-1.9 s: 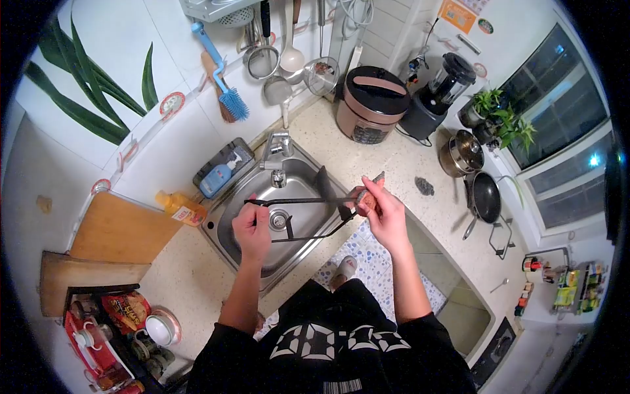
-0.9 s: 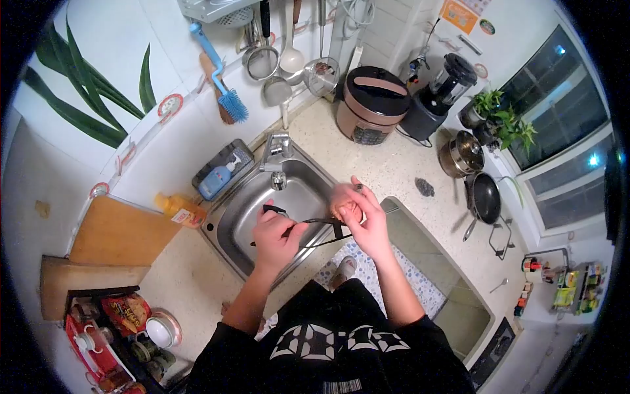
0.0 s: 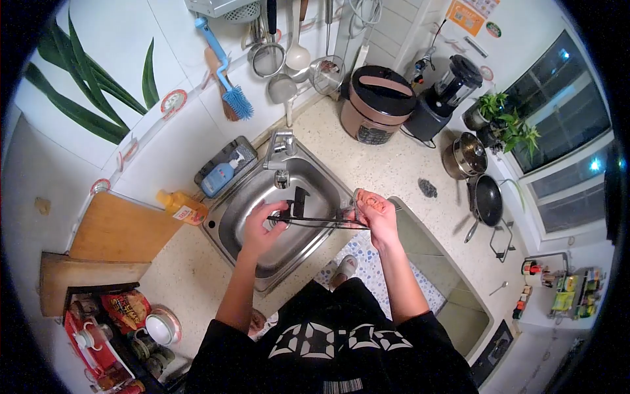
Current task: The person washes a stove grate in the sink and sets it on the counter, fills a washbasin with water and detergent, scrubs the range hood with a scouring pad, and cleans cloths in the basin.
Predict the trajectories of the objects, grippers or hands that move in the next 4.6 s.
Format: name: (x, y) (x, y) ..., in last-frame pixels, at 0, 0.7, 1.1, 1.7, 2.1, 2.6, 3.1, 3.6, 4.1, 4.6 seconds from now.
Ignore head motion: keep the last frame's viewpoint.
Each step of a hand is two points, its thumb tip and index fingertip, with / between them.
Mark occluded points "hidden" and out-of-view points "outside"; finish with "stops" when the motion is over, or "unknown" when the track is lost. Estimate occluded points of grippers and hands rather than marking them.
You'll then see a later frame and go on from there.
black square stove grate: (315, 220) (308, 216) (310, 221) (309, 227) (312, 234) (322, 219) (318, 226) (325, 226) (330, 234) (328, 238)
orange and grey cloth: (364, 207) (374, 211) (366, 214) (350, 220) (347, 225) (377, 225) (379, 231) (389, 230) (385, 220) (379, 211)
left hand: (286, 220)/(280, 203) (275, 212)/(273, 220) (277, 212)/(274, 219) (296, 223)/(282, 227) (287, 216)/(289, 219) (265, 214)/(283, 206) (265, 218)/(284, 208) (262, 212)/(280, 207) (267, 203)/(284, 228) (264, 203)/(277, 228)
right hand: (360, 202)/(356, 196) (370, 226)/(373, 196) (355, 222)/(356, 197) (349, 224)/(345, 204) (348, 230)/(346, 203) (366, 228)/(374, 203) (366, 237)/(373, 211) (379, 235)/(386, 207) (383, 226)/(383, 201) (374, 228)/(379, 193)

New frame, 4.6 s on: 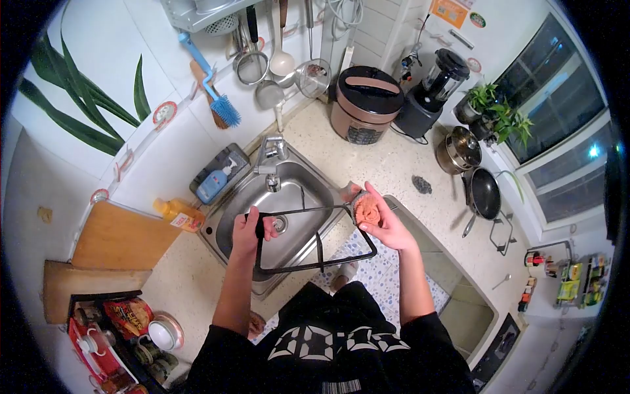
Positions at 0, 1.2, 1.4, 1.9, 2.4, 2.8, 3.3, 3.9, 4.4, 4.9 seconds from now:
black square stove grate: (315, 237) (308, 232) (308, 231) (299, 220) (302, 213) (321, 217) (332, 219) (303, 196) (306, 191) (309, 199)
orange and grey cloth: (364, 208) (358, 198) (359, 205) (375, 216) (354, 228) (376, 226) (384, 214) (371, 224) (324, 238) (365, 212)
left hand: (252, 205)/(266, 230) (255, 203)/(266, 225) (253, 200)/(265, 222) (281, 210)/(281, 226) (309, 222)/(301, 225) (275, 212)/(272, 196) (284, 199)/(300, 197) (295, 192)/(306, 184) (305, 200)/(310, 187) (297, 201)/(311, 191)
right hand: (361, 225)/(364, 190) (363, 197)/(362, 189) (356, 205)/(356, 201) (397, 224)/(380, 211) (352, 226)/(354, 216) (370, 219)/(373, 212) (383, 217)/(385, 207) (379, 215)/(372, 213) (313, 241)/(318, 226) (366, 216)/(362, 207)

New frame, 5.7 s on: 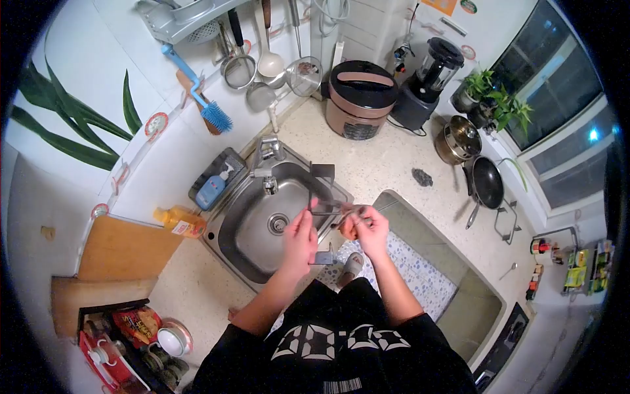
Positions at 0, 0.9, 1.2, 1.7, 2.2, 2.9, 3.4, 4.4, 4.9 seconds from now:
black square stove grate: (317, 211) (388, 212) (450, 235) (493, 260) (505, 265) (518, 229) (512, 221) (508, 220) (508, 214)
orange and grey cloth: (348, 221) (392, 280) (427, 292) (474, 312) (494, 307) (518, 262) (513, 252) (509, 248) (504, 246)
left hand: (306, 212)/(317, 203) (370, 217)/(384, 208) (432, 217)/(448, 216) (497, 247)/(498, 238) (501, 253)/(501, 248) (512, 221)/(509, 220) (506, 216)/(506, 215) (495, 219)/(492, 223) (502, 216)/(499, 222)
right hand: (351, 218)/(353, 215) (393, 262)/(391, 259) (436, 273)/(429, 265) (481, 299)/(482, 295) (500, 297)/(501, 294) (521, 254)/(521, 253) (516, 243)/(515, 243) (513, 241)/(510, 240) (510, 237)/(505, 238)

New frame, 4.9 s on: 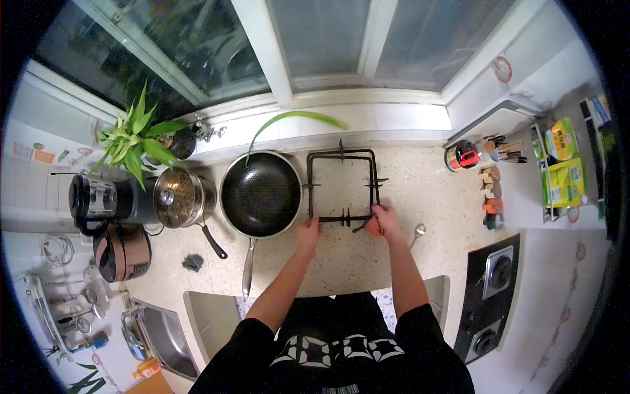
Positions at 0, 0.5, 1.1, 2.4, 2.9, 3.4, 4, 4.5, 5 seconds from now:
orange and grey cloth: (373, 227) (366, 236) (377, 228) (369, 256) (350, 278) (360, 279) (367, 282) (352, 290) outside
long metal spoon: (415, 237) (415, 237) (415, 237) (415, 237) (415, 237) (412, 241) (411, 236) (408, 241) (342, 285)
left hand: (315, 215)/(320, 225) (312, 216)/(314, 221) (321, 220)/(323, 224) (331, 255)/(334, 247) (351, 274)/(354, 270) (359, 275)/(364, 273) (365, 277)/(369, 273) (349, 286)/(353, 283) (308, 322)/(313, 318)
right hand: (375, 207)/(373, 209) (372, 215)/(368, 228) (383, 210)/(379, 215) (380, 253)/(375, 235) (374, 276)/(380, 259) (402, 260)/(407, 264) (405, 252)/(411, 254) (399, 254)/(405, 256) (335, 301)/(337, 301)

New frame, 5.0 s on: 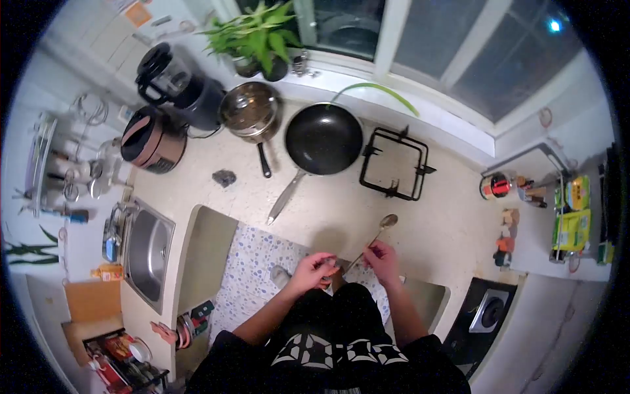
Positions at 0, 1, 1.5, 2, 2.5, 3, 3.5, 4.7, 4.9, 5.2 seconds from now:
orange and grey cloth: (163, 332) (163, 332) (163, 332) (163, 332) (163, 332) (163, 332) (160, 329) (141, 306) stops
long metal spoon: (372, 241) (148, 273) (146, 266) (164, 268) (154, 266) stops
small steel wool scrubber: (224, 178) (224, 178) (216, 168) (155, 196) (102, 227) (110, 230) stops
left hand: (331, 261)/(335, 261) (152, 293)/(154, 293) (145, 274)/(148, 274) (165, 275)/(165, 275) (154, 273)/(155, 274) (134, 291)/(136, 289) (158, 329)/(152, 332) (161, 349)/(161, 355) (172, 376)/(179, 379) outside
right hand: (364, 250)/(365, 252) (211, 216)/(209, 200) (204, 179)/(206, 166) (144, 200)/(143, 196) (97, 230)/(94, 227) (99, 242)/(95, 239) (143, 286)/(140, 283) (145, 299)/(145, 296) (150, 310)/(150, 307) (153, 345)/(151, 344)

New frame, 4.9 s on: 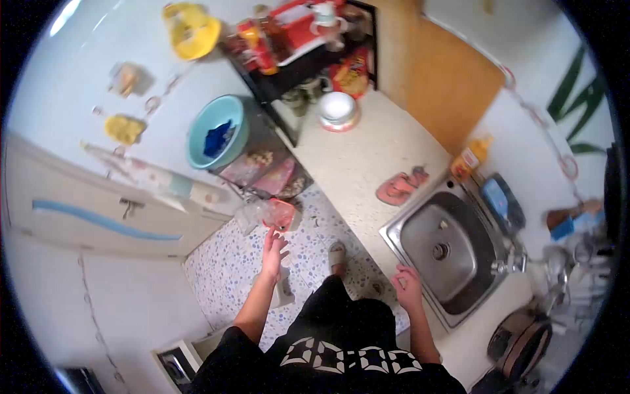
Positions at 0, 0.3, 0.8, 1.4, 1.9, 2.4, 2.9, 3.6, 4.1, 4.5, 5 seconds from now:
teal plastic washbasin: (218, 133) (218, 133) (217, 133) (237, 165) (378, 249) (441, 256) (458, 252) (462, 266) (462, 267) (458, 263) (454, 260)
large ragged steel wool scrubber: hidden (217, 141) (206, 135) (217, 164) (369, 268) (439, 265) (469, 256) (469, 258) (462, 254) (450, 255) (452, 261)
left hand: (279, 237)/(273, 226) (228, 213)/(229, 208) (208, 158)/(213, 161) (213, 204)/(212, 196) (324, 266)/(329, 258) (407, 252)/(409, 247) (436, 239)/(432, 240) (445, 251)/(440, 246) (446, 249)/(443, 247) (445, 247)/(442, 246) (439, 241)/(436, 238)
right hand: (393, 279)/(397, 277) (342, 252)/(345, 241) (269, 208)/(271, 197) (294, 230)/(298, 215) (372, 324)/(395, 314) (436, 330)/(452, 328) (502, 271)/(513, 266) (480, 279)/(477, 272) (470, 266)/(467, 260) (438, 258)/(450, 263) (436, 270)/(445, 270)

